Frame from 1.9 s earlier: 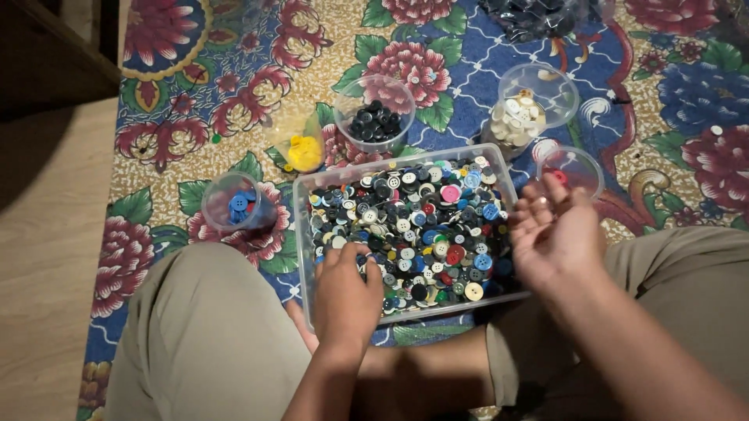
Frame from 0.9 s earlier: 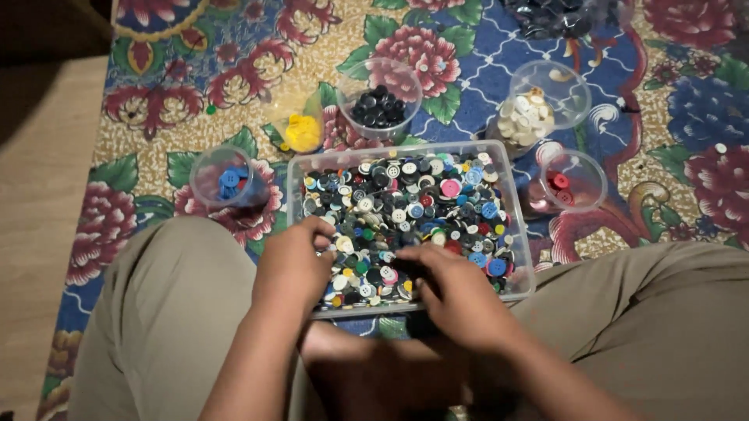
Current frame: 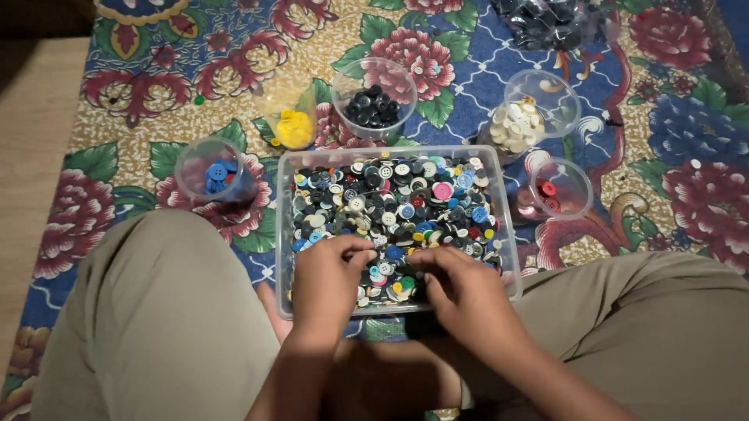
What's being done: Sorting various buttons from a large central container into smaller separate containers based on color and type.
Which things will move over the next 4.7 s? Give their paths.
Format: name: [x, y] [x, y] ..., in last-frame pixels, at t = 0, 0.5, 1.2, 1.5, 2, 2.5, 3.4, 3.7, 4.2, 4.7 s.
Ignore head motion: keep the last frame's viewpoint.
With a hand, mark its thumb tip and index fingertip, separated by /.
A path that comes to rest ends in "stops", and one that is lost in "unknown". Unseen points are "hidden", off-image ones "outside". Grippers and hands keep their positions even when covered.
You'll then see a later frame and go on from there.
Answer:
large blue button: hidden hidden hidden hidden hidden hidden [437, 270] [437, 270] [437, 270] [416, 249]
left hand: [366, 256]/[368, 246] [396, 263]/[394, 250] [362, 275]/[370, 253] [353, 274]/[358, 252] [363, 270]/[359, 250] [363, 273]/[361, 252] [375, 266]/[376, 252] [368, 269]/[364, 265] [369, 270]/[360, 260] [360, 268]/[354, 256]
right hand: [434, 284]/[414, 261] [408, 265]/[403, 251] [466, 242]/[468, 227] [502, 223]/[493, 217] [540, 189]/[543, 182] [479, 229]/[478, 215] [452, 252]/[449, 237] [489, 274]/[480, 238] [457, 248]/[449, 213] [423, 244]/[420, 238]

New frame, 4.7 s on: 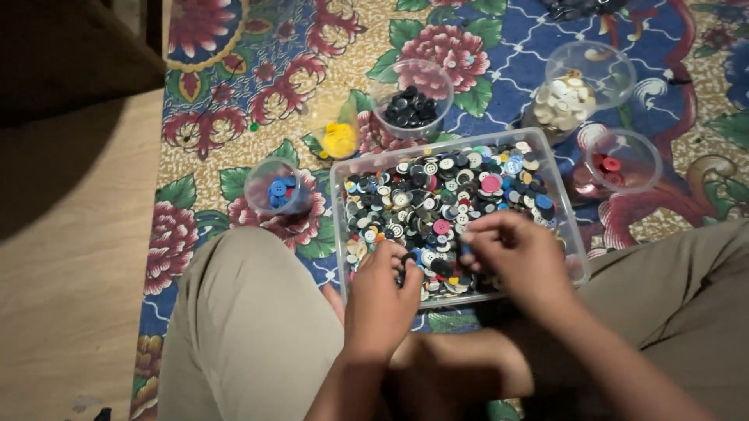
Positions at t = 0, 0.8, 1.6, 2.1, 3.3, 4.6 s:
large blue button: [466, 247] [433, 247] [381, 242] [283, 192] hidden hidden
left hand: [410, 268]/[404, 257] [386, 212]/[389, 217] [374, 251]/[380, 237] [283, 202]/[277, 204] [415, 201]/[411, 205] [389, 251]/[390, 239]
right hand: [472, 241]/[468, 235] [436, 257]/[439, 241] [446, 265]/[440, 243] [439, 272]/[436, 246] [452, 262]/[444, 246] [482, 278]/[460, 277]

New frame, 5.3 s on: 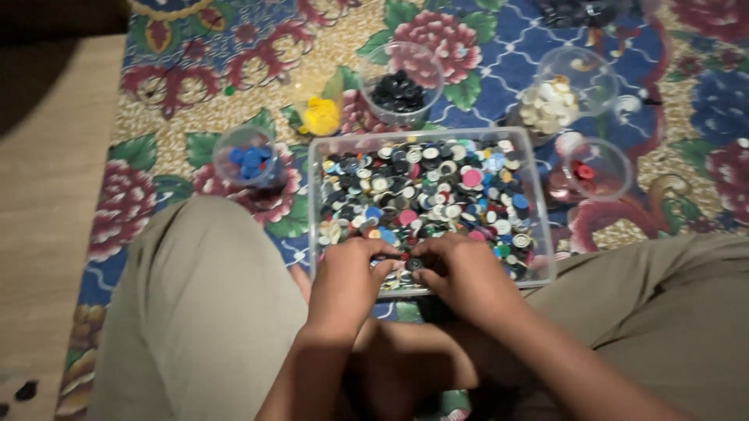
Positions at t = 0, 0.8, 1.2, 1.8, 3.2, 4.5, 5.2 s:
black button: [414, 264] [429, 244] hidden hidden hidden hidden hidden
left hand: [390, 266]/[397, 259] [393, 268]/[385, 262] [395, 264]/[384, 265] [401, 263]/[393, 260] [377, 255]/[384, 248] [380, 263]/[378, 251] [402, 276]/[393, 269]
right hand: [426, 278]/[418, 259] [434, 255]/[432, 248] [438, 239]/[434, 243] [443, 122]/[426, 119] [437, 247]/[434, 241] [421, 224]/[412, 225] [411, 265]/[402, 258]

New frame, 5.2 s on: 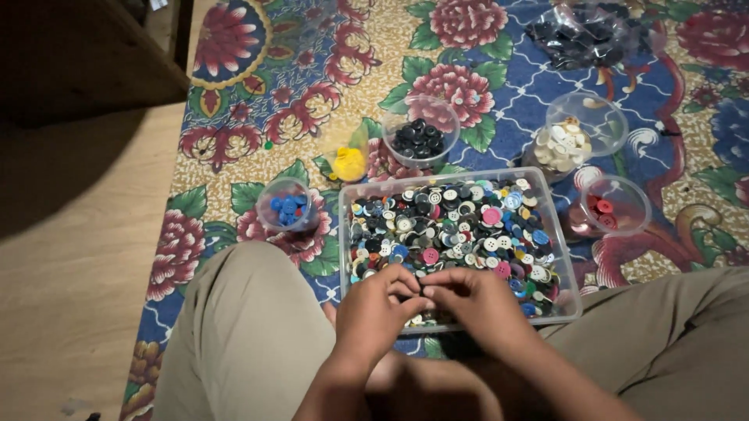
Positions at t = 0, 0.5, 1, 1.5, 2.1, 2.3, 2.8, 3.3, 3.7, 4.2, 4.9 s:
black button: hidden hidden [422, 277] [443, 163] hidden hidden hidden hidden hidden hidden hidden
left hand: [424, 307]/[414, 300] [389, 292]/[395, 273] [409, 310]/[410, 289] [419, 306]/[416, 295] [408, 296]/[410, 293] [410, 304]/[414, 291] [413, 283]/[407, 273] [420, 290]/[413, 284] [417, 286]/[406, 279] [429, 300]/[432, 267] [413, 298]/[404, 259]
right hand: [433, 295]/[424, 288] [481, 266]/[476, 261] [431, 281]/[427, 275] [462, 167]/[455, 160] [429, 301]/[436, 278] [436, 312]/[430, 299] [454, 271]/[452, 259] [435, 267]/[423, 248] [442, 211]/[440, 192] [456, 256]/[448, 247] [444, 165]/[437, 171]

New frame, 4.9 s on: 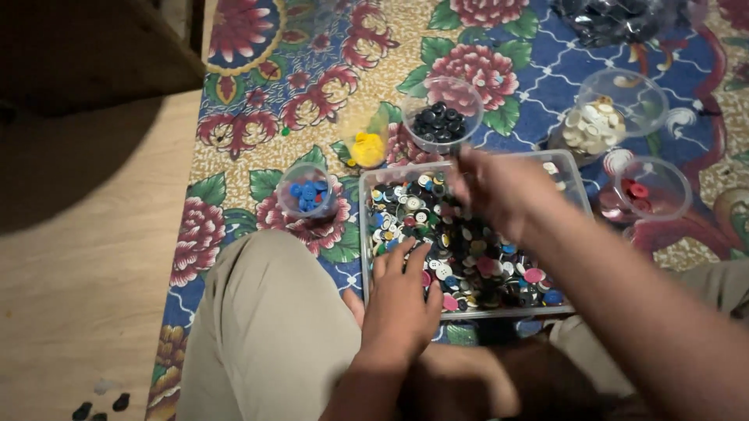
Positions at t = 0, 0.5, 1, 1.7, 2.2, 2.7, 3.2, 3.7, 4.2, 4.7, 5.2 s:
cream button: hidden hidden [500, 207] [544, 230] [593, 157] hidden hidden hidden hidden hidden hidden
off-white button: hidden hidden hidden hidden hidden [494, 233] [513, 237] hidden hidden hidden hidden
left hand: [432, 288]/[423, 248] [434, 286]/[425, 245] [484, 296]/[499, 266] [491, 266]/[492, 255] [481, 258]/[477, 251] [491, 244]/[487, 240] [479, 288]/[476, 248] [470, 284]/[474, 253] [464, 274]/[466, 256] [460, 277]/[456, 276] [429, 281]/[419, 244]
right hand: [468, 151]/[460, 158] [507, 184]/[511, 164] [504, 214]/[503, 211] [542, 238]/[535, 234] [613, 161]/[596, 163] [508, 243]/[497, 235] [517, 245]/[509, 231] [632, 140]/[617, 139] [507, 279]/[506, 273] [565, 271]/[537, 269] [541, 265]/[517, 249]

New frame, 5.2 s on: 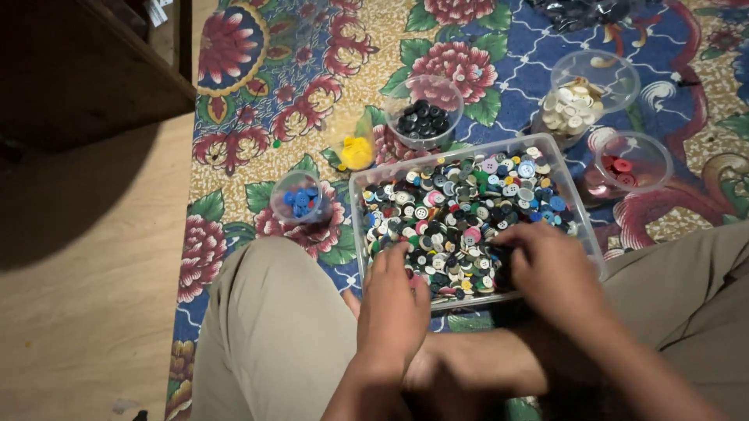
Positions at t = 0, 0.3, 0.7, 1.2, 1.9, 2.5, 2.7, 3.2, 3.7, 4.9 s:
left hand: [417, 281]/[405, 246] [448, 290]/[422, 254] [452, 277]/[432, 246] [427, 253]/[408, 229] [468, 279]/[473, 283] [458, 252]/[465, 242] [442, 267]/[443, 263] [416, 272]/[422, 270] [457, 280]/[459, 278] [451, 275]/[450, 261]
right hand: [524, 257]/[500, 244] [479, 282]/[481, 250] [458, 272]/[457, 240] [505, 239]/[506, 224] [492, 252]/[487, 240] [491, 249]/[492, 248] [499, 230]/[503, 229] [430, 254]/[424, 256] [507, 219]/[495, 221] [519, 214]/[512, 216]

